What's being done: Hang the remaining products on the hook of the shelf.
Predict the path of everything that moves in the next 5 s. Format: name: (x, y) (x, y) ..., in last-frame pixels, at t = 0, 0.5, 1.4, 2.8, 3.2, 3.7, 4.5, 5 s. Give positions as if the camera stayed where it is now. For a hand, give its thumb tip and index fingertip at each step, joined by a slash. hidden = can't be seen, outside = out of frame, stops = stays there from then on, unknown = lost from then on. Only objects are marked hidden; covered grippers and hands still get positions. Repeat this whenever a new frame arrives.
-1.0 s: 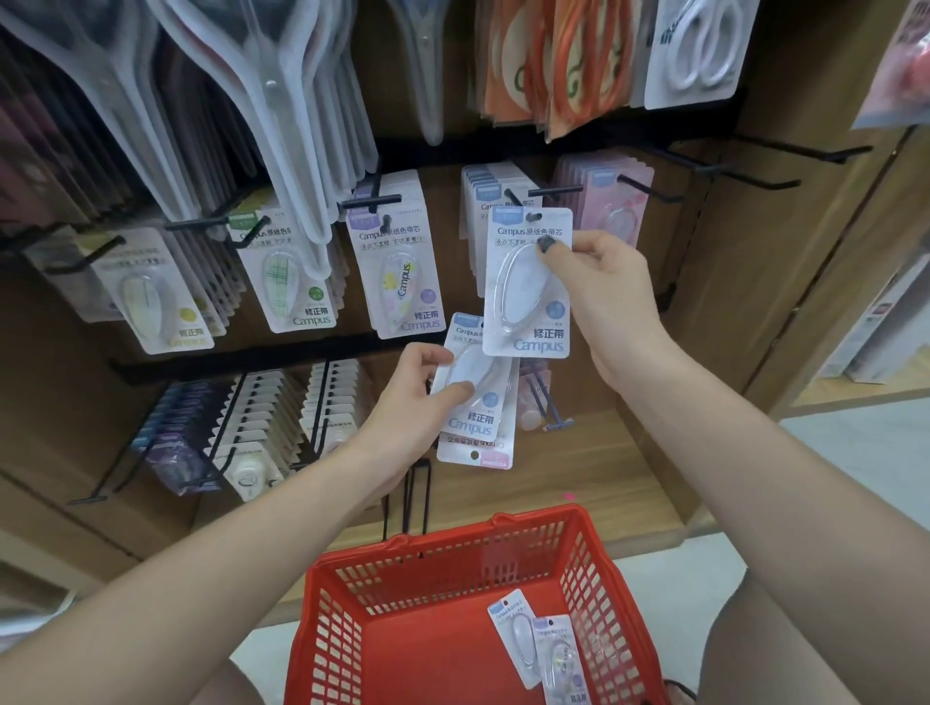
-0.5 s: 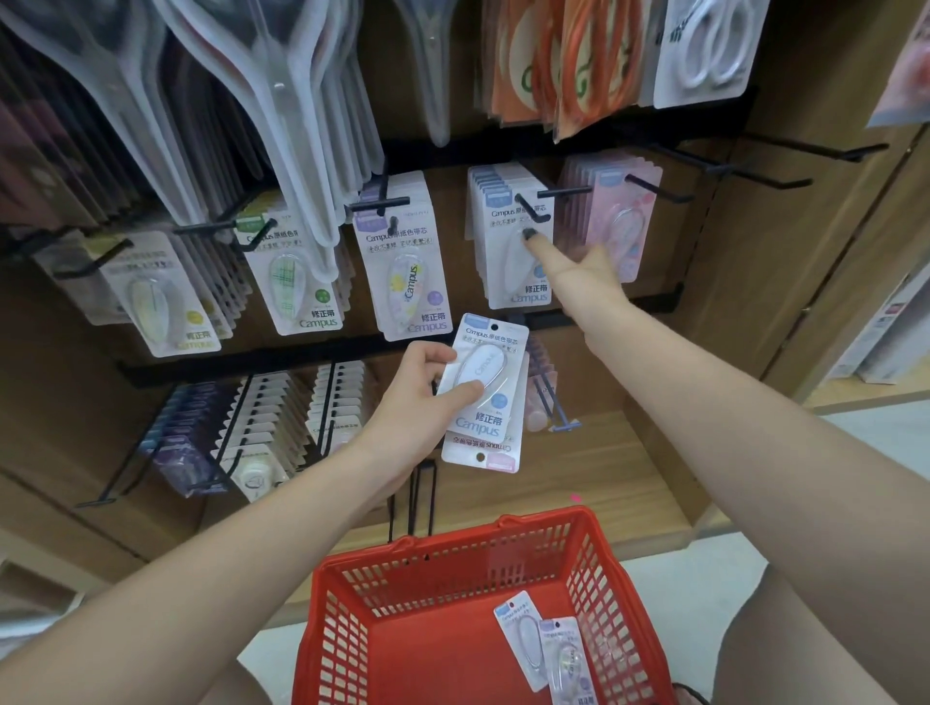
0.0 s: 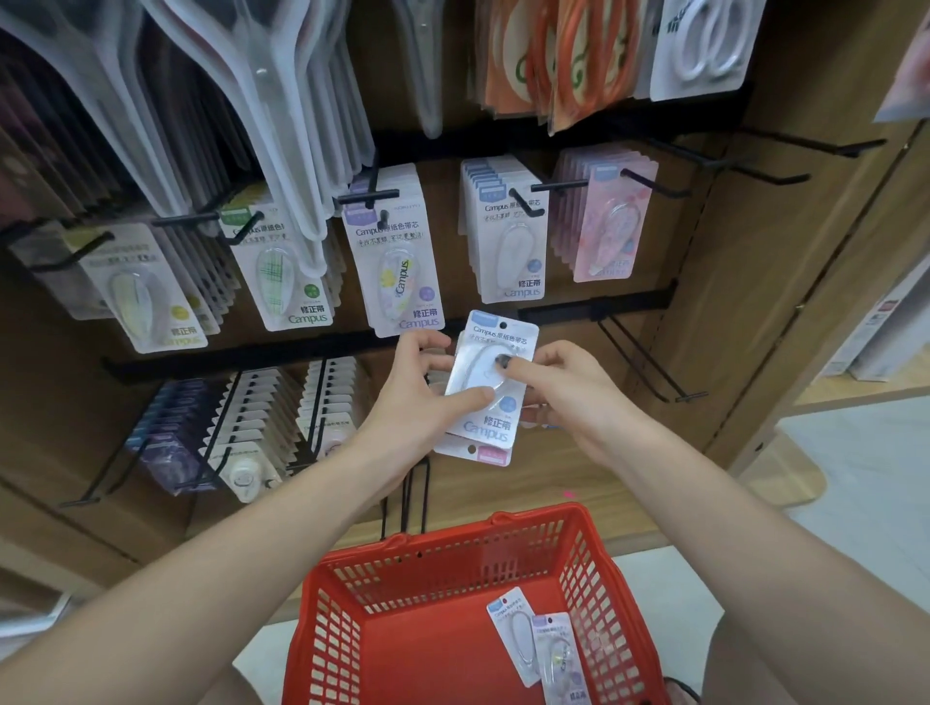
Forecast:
blue Campus correction tape pack: (491, 378) (542, 300) (508, 249) stops
pink Campus correction tape pack: (472, 439) (467, 390) (372, 401) outside (61, 280) stops
blue Campus correction tape pack: (516, 635) (516, 635) (516, 635) (516, 635) (516, 635) (516, 635) (516, 635) (513, 609)
purple Campus correction tape pack: (559, 661) (559, 661) (559, 661) (559, 661) (559, 661) (559, 661) (556, 655) (517, 660)
left hand: (489, 387)/(452, 341) (464, 379)/(431, 337) (377, 381)/(354, 359) outside outside (15, 464)/outside (505, 656)/(474, 636) (518, 630)/(516, 630)
right hand: (498, 364)/(521, 367) (556, 303)/(560, 274) (419, 381)/(404, 326) outside (19, 287)/(82, 300) (157, 439)/(156, 430) (538, 673)/(555, 671) (503, 656)/(522, 642)

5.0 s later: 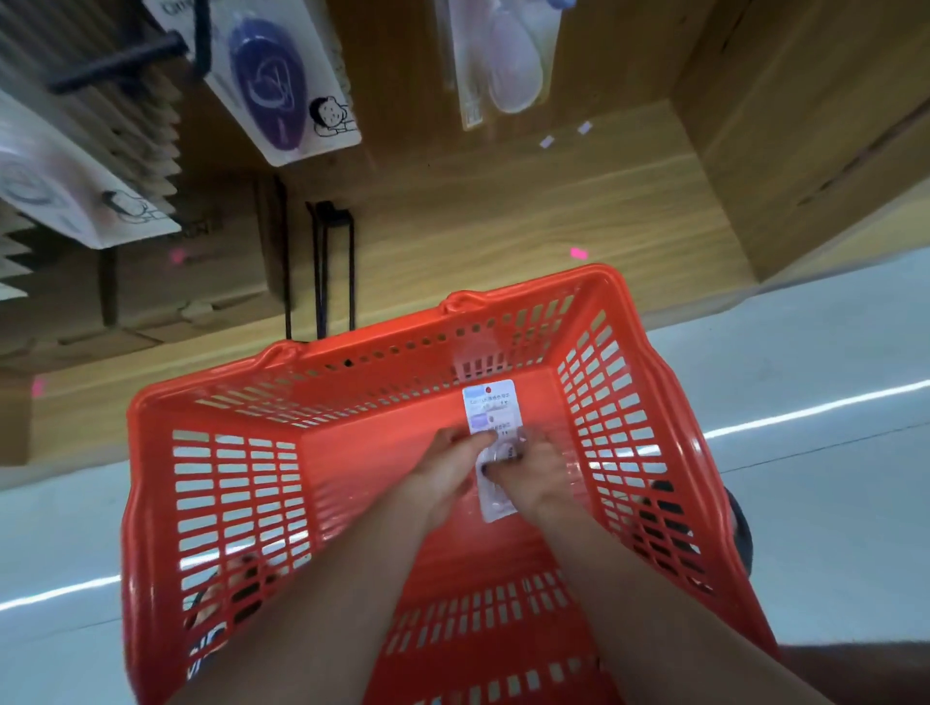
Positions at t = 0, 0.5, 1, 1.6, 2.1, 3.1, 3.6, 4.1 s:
blue Campus correction tape pack: (494, 411) (479, 420) (470, 421) (433, 353) hidden hidden hidden hidden
purple Campus correction tape pack: (498, 468) (469, 474) (440, 470) (291, 482) hidden hidden hidden hidden
left hand: (499, 438)/(498, 434) (461, 452)/(462, 440) (434, 440)/(448, 426) (271, 522)/(210, 443) unknown
right hand: (480, 467)/(506, 445) (497, 444)/(507, 432) (462, 421)/(462, 417) (386, 412)/(393, 342) unknown

